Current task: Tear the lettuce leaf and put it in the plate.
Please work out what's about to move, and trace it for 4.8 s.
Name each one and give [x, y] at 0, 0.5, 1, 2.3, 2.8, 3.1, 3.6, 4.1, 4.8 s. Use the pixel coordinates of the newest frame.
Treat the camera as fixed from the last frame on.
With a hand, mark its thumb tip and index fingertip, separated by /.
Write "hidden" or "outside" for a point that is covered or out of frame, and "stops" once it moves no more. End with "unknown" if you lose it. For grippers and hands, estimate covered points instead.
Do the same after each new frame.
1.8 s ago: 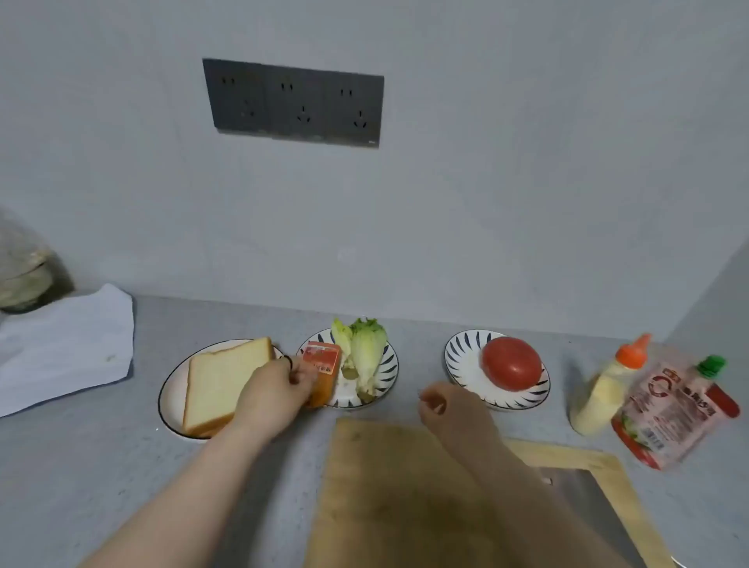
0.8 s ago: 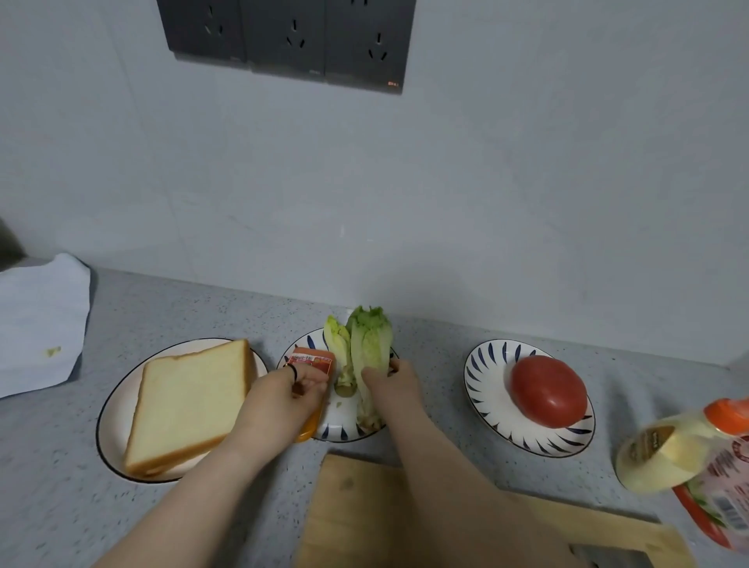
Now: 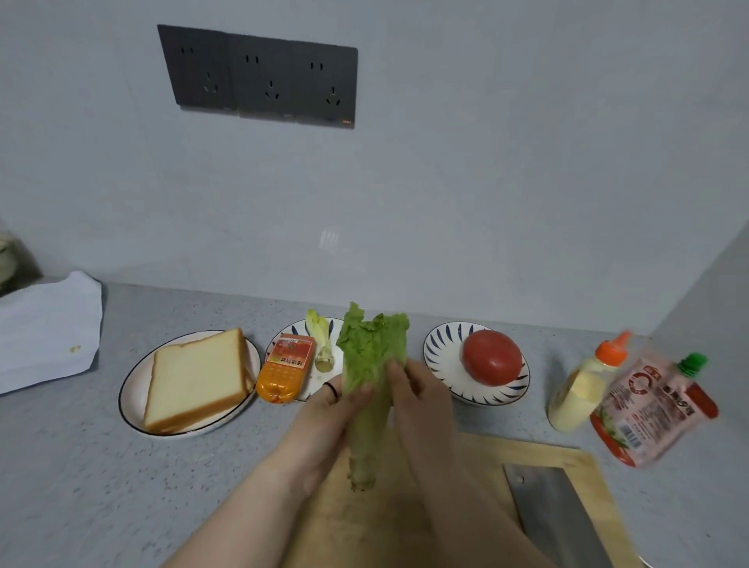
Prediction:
large romaine lettuce head: [371, 384] [390, 368] [394, 369] [365, 350] [359, 344] [358, 345] [332, 348] [380, 356] [411, 353]
lettuce leaf: hidden hidden hidden hidden [419, 331] [409, 350] [475, 357] [455, 354] [457, 343]
left hand: [372, 386]/[385, 372] [373, 351]/[403, 348] [393, 359]/[400, 353] [350, 334]/[360, 330] [340, 325]/[342, 324] [336, 323]/[344, 323] [304, 324]/[322, 320] [362, 336]/[374, 331] [407, 341]/[415, 336]
right hand: [387, 363]/[387, 388] [415, 337]/[391, 352] [407, 337]/[394, 331] [385, 346]/[387, 339] [425, 354]/[414, 373] [398, 364]/[391, 365] [461, 373]/[454, 367] [467, 368]/[470, 373] [403, 344]/[398, 336]

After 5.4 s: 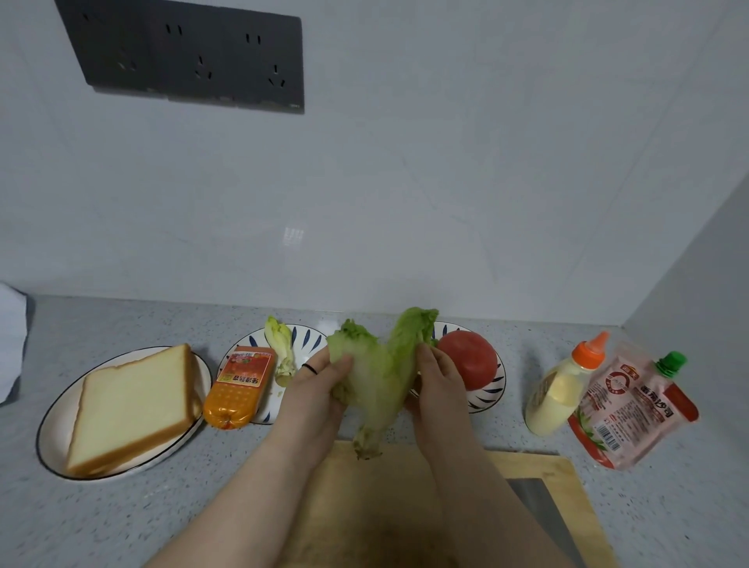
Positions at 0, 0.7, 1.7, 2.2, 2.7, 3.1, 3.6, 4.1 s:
large romaine lettuce head: [398, 369] [407, 375] [465, 375] [462, 371] [415, 369] [402, 351] [397, 380] [380, 394]
lettuce leaf: [360, 369] [360, 366] [433, 356] [427, 348] [422, 337] stops
left hand: [354, 357]/[368, 341] [377, 394]/[386, 372] [427, 356]/[409, 335] [424, 352]/[398, 332] [402, 341]/[421, 347] [383, 332]/[407, 340] [384, 334]/[394, 328] [360, 339]/[379, 343]
right hand: [414, 340]/[401, 340] [413, 350]/[405, 344] [471, 351]/[460, 343] [467, 348]/[461, 336] [414, 349]/[419, 334] [413, 347]/[412, 332] [398, 344]/[412, 341] [383, 356]/[381, 353]

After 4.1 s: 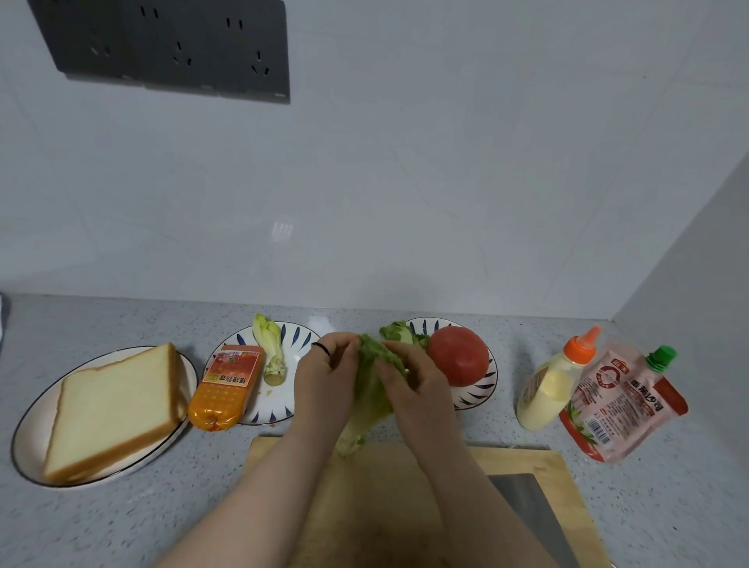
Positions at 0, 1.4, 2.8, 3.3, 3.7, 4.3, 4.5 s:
large romaine lettuce head: [370, 392] [384, 404] [331, 392] [336, 392] [316, 384] [301, 352] [303, 358]
lettuce leaf: hidden [404, 380] [416, 385] [407, 365] [467, 372] [437, 349] [428, 344]
left hand: [350, 337]/[369, 341] [371, 384]/[367, 350] [286, 331]/[336, 337] [298, 343]/[337, 350] [331, 372]/[319, 375] [313, 330]/[290, 326] [314, 335]/[286, 316]
right hand: [373, 354]/[371, 351] [419, 338]/[409, 343] [439, 369]/[430, 367] [366, 383]/[387, 369] [432, 389]/[434, 377] [436, 367]/[433, 375] [429, 360]/[431, 368]

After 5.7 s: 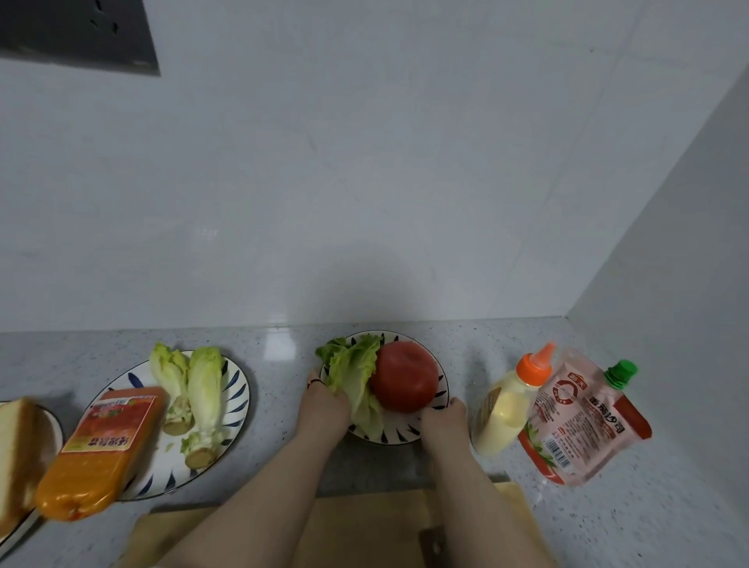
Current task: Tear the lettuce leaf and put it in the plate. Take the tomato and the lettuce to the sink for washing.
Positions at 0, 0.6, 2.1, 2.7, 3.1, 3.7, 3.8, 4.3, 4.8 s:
lettuce leaf: [338, 365] [300, 383] hidden hidden hidden hidden hidden hidden hidden
lettuce leaf: [359, 379] [327, 396] hidden hidden hidden hidden hidden hidden hidden
white plate with blue stripes: [384, 388] [357, 401] hidden hidden hidden hidden hidden hidden hidden
red tomato: [404, 376] [385, 389] hidden hidden hidden hidden hidden hidden hidden
left hand: [332, 394]/[332, 381] [305, 397]/[306, 387] unknown
right hand: [427, 416]/[437, 400] [416, 421]/[407, 413] unknown

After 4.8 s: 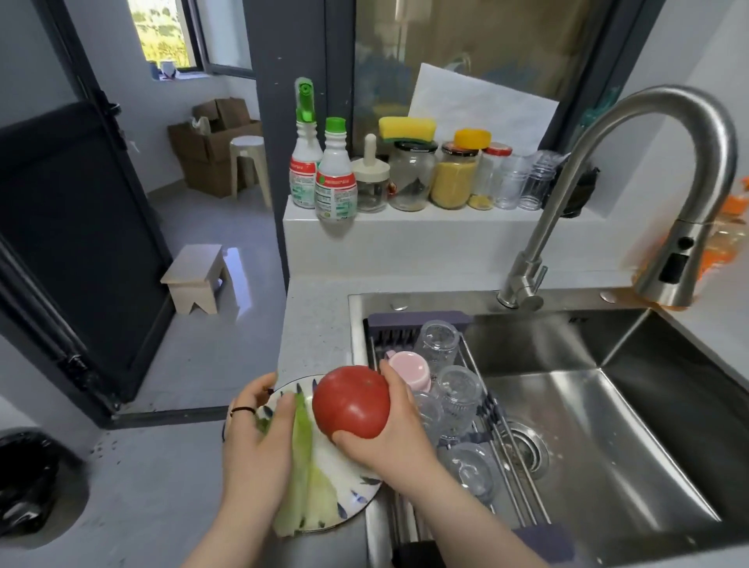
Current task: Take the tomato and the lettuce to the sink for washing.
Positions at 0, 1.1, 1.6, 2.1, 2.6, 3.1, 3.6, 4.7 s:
red tomato: [351, 404] [603, 383] [591, 376] [596, 385] [592, 398] [600, 401] [598, 403] [601, 411]
left hand: [289, 388]/[283, 371] [643, 395]/[562, 361] [619, 382]/[560, 360] [630, 390]/[562, 366] [603, 390]/[579, 372] [591, 388]/[570, 375] [586, 381]/[563, 366] [581, 370]/[578, 380]

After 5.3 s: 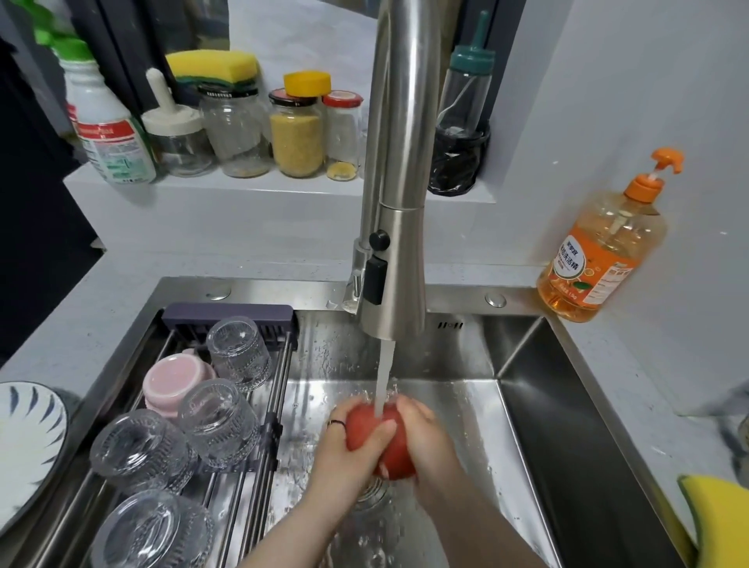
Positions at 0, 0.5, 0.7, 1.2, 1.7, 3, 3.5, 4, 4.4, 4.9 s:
red tomato: [382, 440] [381, 443] [374, 436] [376, 446] [386, 512] outside outside outside outside outside
left hand: [389, 417]/[373, 395] [400, 415]/[379, 392] [376, 406]/[361, 402] [364, 413]/[356, 393] [386, 476]/[376, 472] outside outside outside outside outside
right hand: [390, 394]/[379, 396] [389, 387]/[380, 394] [372, 408]/[381, 385] [372, 411]/[384, 408] [376, 483]/[384, 459] outside/[16, 378] outside/[28, 377] outside outside/[37, 375] outside/[45, 357]

